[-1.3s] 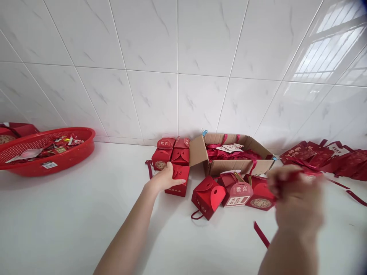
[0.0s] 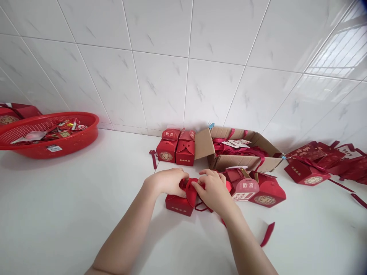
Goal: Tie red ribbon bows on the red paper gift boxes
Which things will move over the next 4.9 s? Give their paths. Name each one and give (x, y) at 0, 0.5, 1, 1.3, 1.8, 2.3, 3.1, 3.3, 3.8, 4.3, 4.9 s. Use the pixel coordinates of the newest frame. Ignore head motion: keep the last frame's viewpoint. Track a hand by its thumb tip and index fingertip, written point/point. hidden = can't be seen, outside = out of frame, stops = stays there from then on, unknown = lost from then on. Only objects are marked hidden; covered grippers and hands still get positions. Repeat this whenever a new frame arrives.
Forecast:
red paper gift box with petal flaps: (181, 199) (182, 199) (180, 200) (180, 201) (179, 201) (180, 197) (175, 200) (175, 201) (178, 197) (179, 197) (179, 206)
red satin ribbon: (224, 222) (200, 189) (221, 220) (221, 221) (212, 223) (206, 225) (199, 219) (200, 220) (199, 222) (171, 174) (190, 191)
left hand: (188, 196)/(181, 190) (186, 190)/(180, 191) (184, 188)/(185, 189) (186, 185)/(186, 189) (192, 166)/(193, 173) (177, 193)/(170, 188) (168, 185)/(170, 181) (169, 182)/(168, 185) (165, 154)/(162, 159) (145, 143)/(143, 144) (133, 141)/(133, 143)
right hand: (196, 181)/(199, 194) (194, 183)/(195, 195) (194, 185)/(193, 195) (193, 185)/(195, 196) (192, 178)/(189, 174) (212, 171)/(208, 171) (175, 178)/(170, 181) (174, 178)/(170, 180) (200, 187)/(201, 191) (200, 206)/(205, 208) (214, 187)/(222, 194)

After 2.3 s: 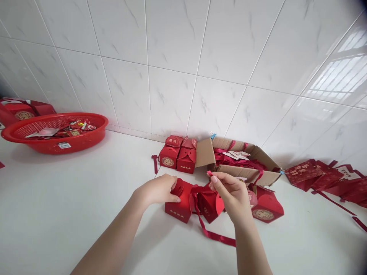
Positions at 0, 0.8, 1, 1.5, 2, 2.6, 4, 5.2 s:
red satin ribbon: (205, 229) (198, 226) (199, 227) (199, 227) (175, 178) (192, 195) (197, 204) (195, 193)
left hand: (178, 198)/(171, 193) (170, 190)/(172, 186) (171, 186)/(170, 189) (171, 159)/(168, 164) (156, 147)/(154, 147) (147, 144)/(146, 146) (146, 146)/(145, 146) (175, 151)/(174, 148)
right hand: (213, 178)/(209, 178) (177, 183)/(172, 186) (176, 183)/(172, 185) (201, 193)/(201, 198) (199, 213)/(204, 215) (214, 195)/(221, 202) (258, 182)/(237, 192) (219, 168)/(228, 166)

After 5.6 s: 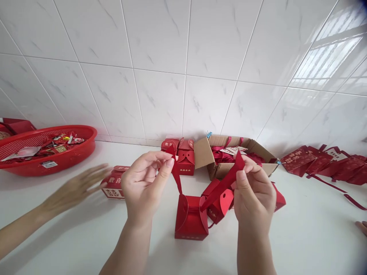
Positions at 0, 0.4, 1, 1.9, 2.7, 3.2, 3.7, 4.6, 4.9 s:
red paper gift box with petal flaps: (191, 218) (197, 224) (195, 225) (190, 224) stops
red satin ribbon: (204, 205) (211, 210) (212, 214) (205, 179) (205, 184) (199, 178) (200, 174) (193, 203) (191, 213)
left hand: (172, 159)/(170, 158) (168, 159)/(164, 157) (159, 158)/(147, 153) (206, 176)/(202, 158) (196, 181)/(197, 167) (193, 175)/(197, 168) (198, 177)/(204, 178) (137, 196)/(137, 198) (119, 211)/(115, 219)
right hand: (239, 171)/(240, 174) (252, 179)/(258, 175) (269, 183)/(275, 182) (210, 183)/(203, 182) (218, 179)/(215, 190) (210, 181)/(203, 183) (209, 179)/(200, 177) (249, 197)/(246, 200) (268, 220)/(267, 224)

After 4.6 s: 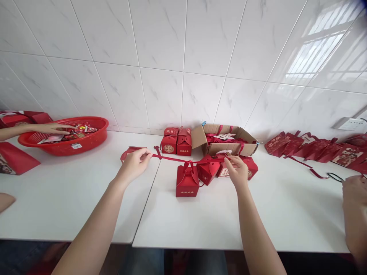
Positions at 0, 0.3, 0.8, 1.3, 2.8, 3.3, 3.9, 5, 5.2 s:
red paper gift box with petal flaps: (188, 182) (185, 180) (187, 184) (188, 196) (186, 198) (187, 201) stops
red satin ribbon: (188, 163) (187, 173) (191, 177) (191, 189) (194, 192) (197, 195) (196, 197) (189, 195) (190, 193)
left hand: (152, 156)/(151, 160) (137, 172)/(135, 177) (140, 171)/(138, 175) (139, 168)/(140, 169) (176, 185)/(173, 185) (184, 194)/(183, 183) (182, 195)/(181, 184) (184, 192)/(180, 187) (183, 190)/(172, 198)
right hand: (225, 159)/(224, 163) (238, 174)/(238, 179) (247, 185)/(247, 192) (260, 209)/(260, 216) (244, 202)/(243, 200) (243, 196)/(245, 198) (240, 190)/(243, 188) (196, 196)/(201, 180) (202, 194)/(208, 201)

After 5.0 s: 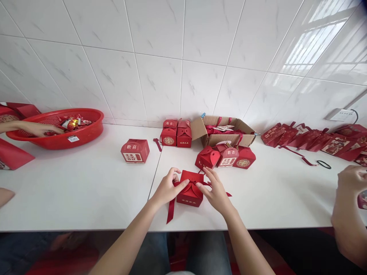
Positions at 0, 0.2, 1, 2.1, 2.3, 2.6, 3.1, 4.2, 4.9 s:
red satin ribbon: (192, 183) (193, 181) (193, 182) (193, 175) (191, 177) (192, 176) (193, 171) (191, 176) (191, 179)
left hand: (187, 180)/(182, 176) (186, 178)/(175, 186) (183, 176)/(176, 185) (190, 174)/(191, 166) (181, 178)/(180, 172) (185, 177)/(179, 183) (187, 157)/(190, 153) (193, 182)/(192, 180) (192, 179)/(192, 177)
right hand: (199, 183)/(202, 169) (204, 182)/(209, 188) (210, 179)/(212, 195) (196, 177)/(194, 179) (199, 174)/(198, 180) (196, 175)/(195, 178) (194, 176)/(192, 181) (194, 178)/(194, 176) (195, 181)/(194, 183)

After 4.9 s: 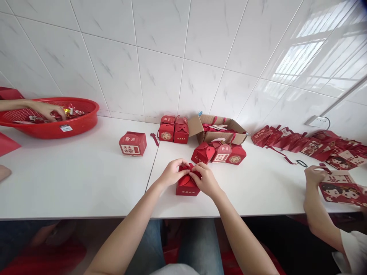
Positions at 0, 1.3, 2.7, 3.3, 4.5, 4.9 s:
red satin ribbon: (189, 170) (191, 175) (186, 177) (184, 178) (185, 176) (186, 174)
left hand: (189, 170)/(190, 168) (185, 173)/(188, 174) (180, 172)/(185, 173) (178, 171)/(184, 172) (180, 174)/(182, 172) (178, 171)/(184, 169)
right hand: (192, 172)/(191, 174) (201, 177)/(201, 173) (196, 175)/(185, 175) (197, 179)/(184, 179) (198, 177)/(191, 171) (196, 172)/(190, 173)

